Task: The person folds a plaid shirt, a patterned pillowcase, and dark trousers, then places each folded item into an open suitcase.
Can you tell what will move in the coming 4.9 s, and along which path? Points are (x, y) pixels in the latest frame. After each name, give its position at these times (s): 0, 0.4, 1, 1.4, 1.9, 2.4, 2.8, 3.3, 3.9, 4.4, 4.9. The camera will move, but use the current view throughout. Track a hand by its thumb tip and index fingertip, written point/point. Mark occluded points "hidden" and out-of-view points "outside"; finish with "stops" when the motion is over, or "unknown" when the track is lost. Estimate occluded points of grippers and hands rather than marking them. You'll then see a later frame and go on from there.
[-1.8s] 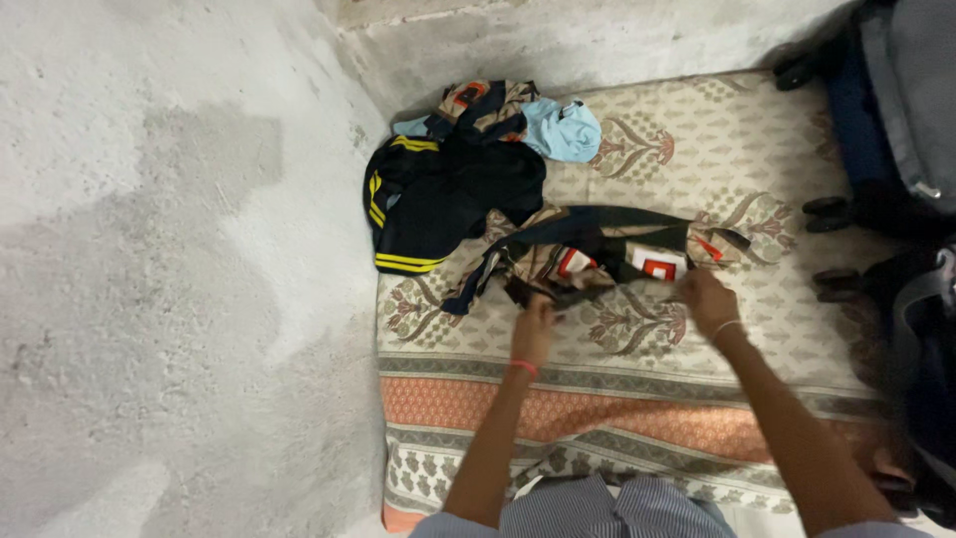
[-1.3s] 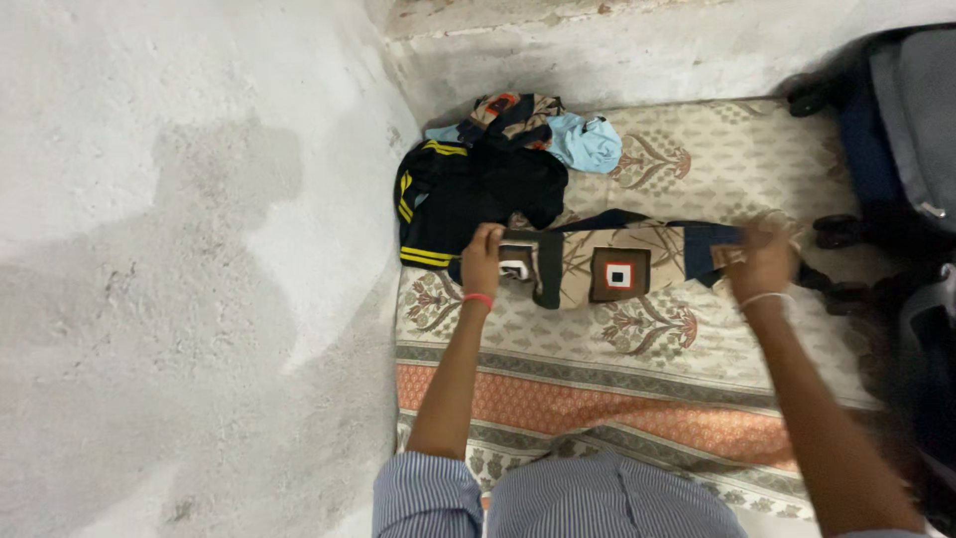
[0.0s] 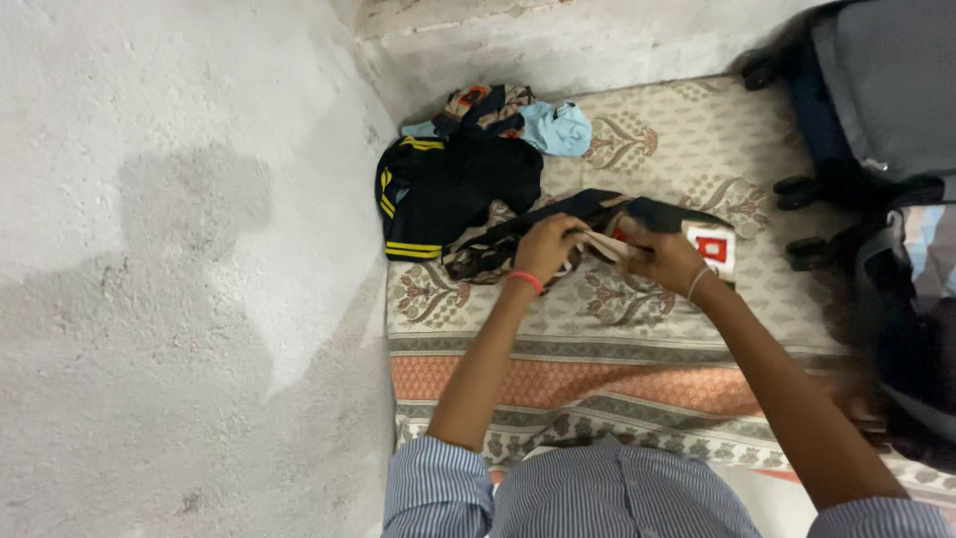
patterned pillowcase: (597, 232) (605, 227) (646, 144) (653, 214) (638, 222) (634, 214) (644, 215) (628, 170) (667, 75) (668, 159) (664, 193)
left hand: (587, 235)/(586, 229) (526, 195)/(522, 192) (555, 212)/(565, 203) (600, 310)/(605, 305) (628, 233)/(627, 229) (642, 219)/(641, 192) (653, 192)/(649, 178) (576, 92)/(564, 81) outside (583, 209)/(575, 206) (577, 229)/(572, 226)
right hand: (624, 268)/(630, 248) (718, 219)/(718, 214) (809, 205)/(801, 189) (827, 256)/(831, 254) (647, 221)/(642, 191) (646, 213)/(649, 189) (664, 219)/(676, 191) (765, 217)/(763, 169) outside (810, 200)/(799, 196) (780, 258)/(777, 253)

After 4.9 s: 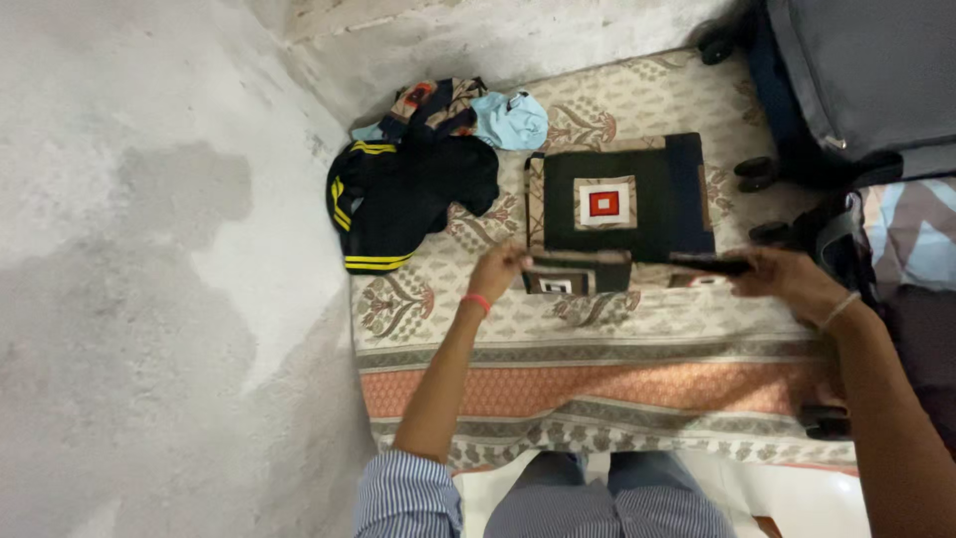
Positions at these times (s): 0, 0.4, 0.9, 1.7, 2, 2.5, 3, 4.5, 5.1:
patterned pillowcase: (620, 217) (618, 226) (614, 225) (661, 219) (652, 214) (701, 189) outside outside outside
left hand: (530, 259)/(525, 255) (529, 173)/(519, 169) (542, 212)/(512, 200) (659, 198)/(655, 165) (659, 219)/(649, 180) (663, 163)/(671, 161) outside outside outside
right hand: (744, 284)/(742, 276) (701, 177)/(716, 174) (627, 173)/(627, 160) (688, 209)/(707, 175) (677, 215)/(703, 186) (754, 181)/(752, 164) outside outside outside

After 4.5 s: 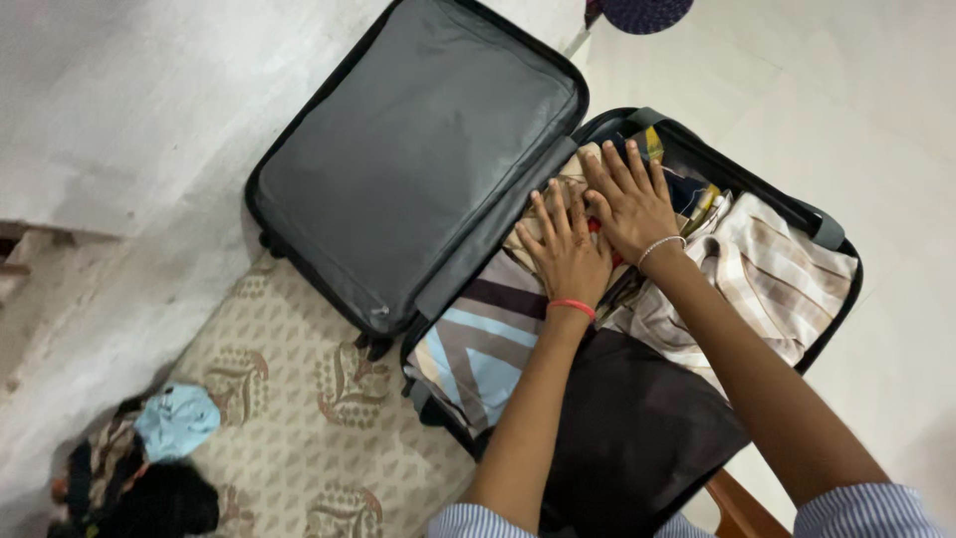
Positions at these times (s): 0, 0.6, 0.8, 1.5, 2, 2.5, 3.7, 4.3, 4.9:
patterned pillowcase: (590, 217) (591, 219) (593, 221) (602, 193) (602, 193) hidden hidden hidden hidden
dark blue-grey garment: hidden hidden hidden outside outside outside (1, 477) (260, 495) (276, 495)
left hand: (603, 234)/(573, 184) (599, 224)/(561, 187) (631, 249)/(586, 200) (552, 282)/(524, 238) (388, 402)/(353, 373) outside outside outside/(236, 534) (330, 530)/(318, 517)
right hand: (591, 196)/(591, 153) (598, 204)/(611, 156) (628, 223)/(641, 178) (548, 256)/(557, 214) (379, 386)/(363, 347) outside/(200, 535) (41, 408)/(44, 391) (241, 434)/(278, 382) (387, 426)/(388, 373)

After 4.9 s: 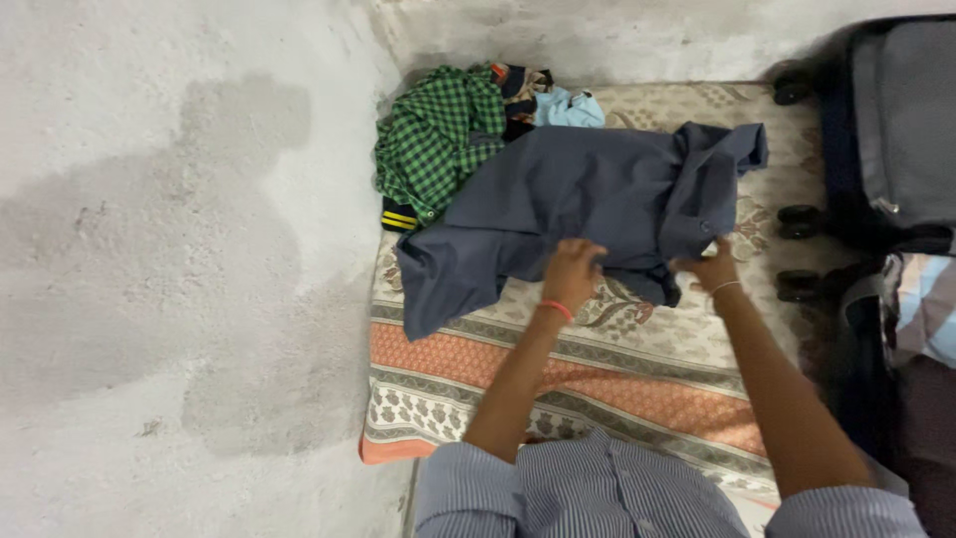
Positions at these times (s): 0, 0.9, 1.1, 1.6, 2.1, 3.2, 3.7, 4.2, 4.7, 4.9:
dark blue-grey garment: (590, 209) (594, 191) (566, 204) (558, 188) (656, 188) (621, 198) (627, 212) (621, 219) (613, 202) (612, 197)
left hand: (596, 267)/(601, 251) (614, 114)/(621, 107) (600, 109)/(602, 96) (591, 128)/(570, 72) (581, 125)/(583, 114) (661, 155)/(681, 126) (634, 159)/(637, 147) (662, 190)/(663, 184) (645, 195)/(639, 191) (647, 186)/(631, 176)
right hand: (671, 262)/(708, 234) (732, 137)/(732, 139) (702, 135)/(705, 138) (575, 215)/(580, 208) (767, 29)/(777, 24) (691, 151)/(696, 118) (713, 171)/(717, 161) (668, 223)/(670, 205) (659, 216)/(665, 203) (660, 210)/(662, 198)

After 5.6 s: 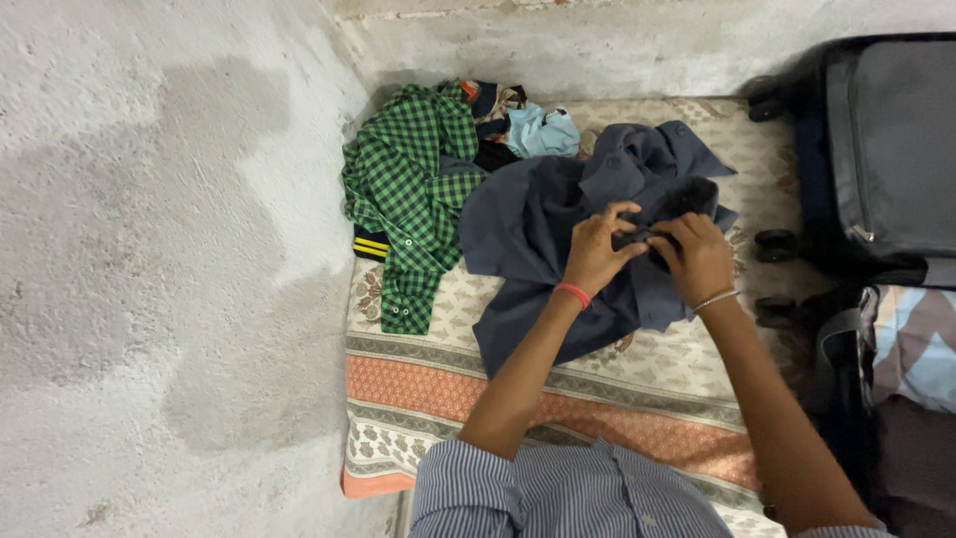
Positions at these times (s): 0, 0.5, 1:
left hand: (647, 247)/(637, 209) (644, 257)/(639, 238) (631, 275)/(627, 267)
right hand: (651, 241)/(658, 231) (656, 269)/(665, 253) (640, 284)/(648, 268)

